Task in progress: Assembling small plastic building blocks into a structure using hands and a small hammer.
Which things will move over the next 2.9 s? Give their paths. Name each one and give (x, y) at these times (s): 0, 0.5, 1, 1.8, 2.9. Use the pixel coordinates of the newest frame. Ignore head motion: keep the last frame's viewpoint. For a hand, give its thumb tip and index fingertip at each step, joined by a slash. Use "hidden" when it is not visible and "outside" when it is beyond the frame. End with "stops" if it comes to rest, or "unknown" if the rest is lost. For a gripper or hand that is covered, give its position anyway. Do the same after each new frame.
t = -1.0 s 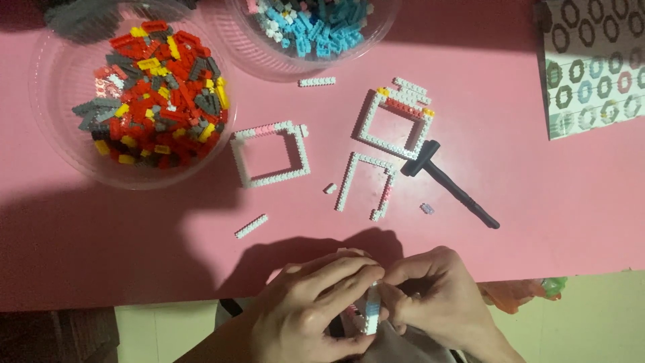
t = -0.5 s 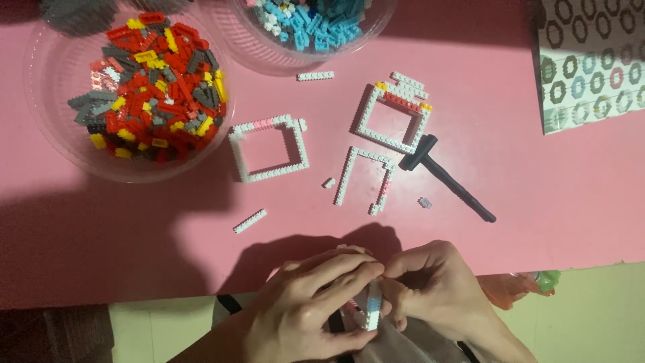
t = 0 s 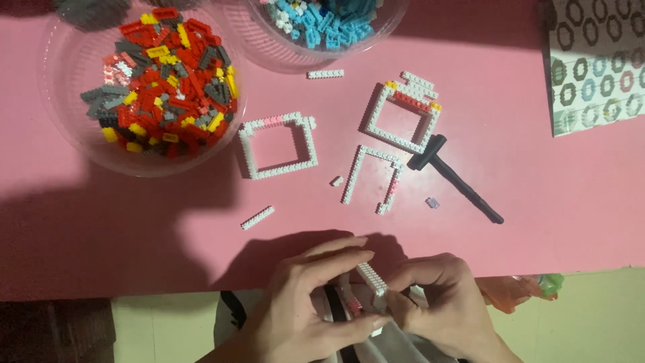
left hand: (381, 319)/(375, 252) (375, 325)/(381, 255) (378, 314)/(385, 257) (377, 317)/(381, 253) (377, 338)/(375, 249)
right hand: (397, 299)/(379, 307) (388, 306)/(370, 304) (394, 298)/(386, 304) (397, 308)/(374, 315) (383, 301)/(374, 321)

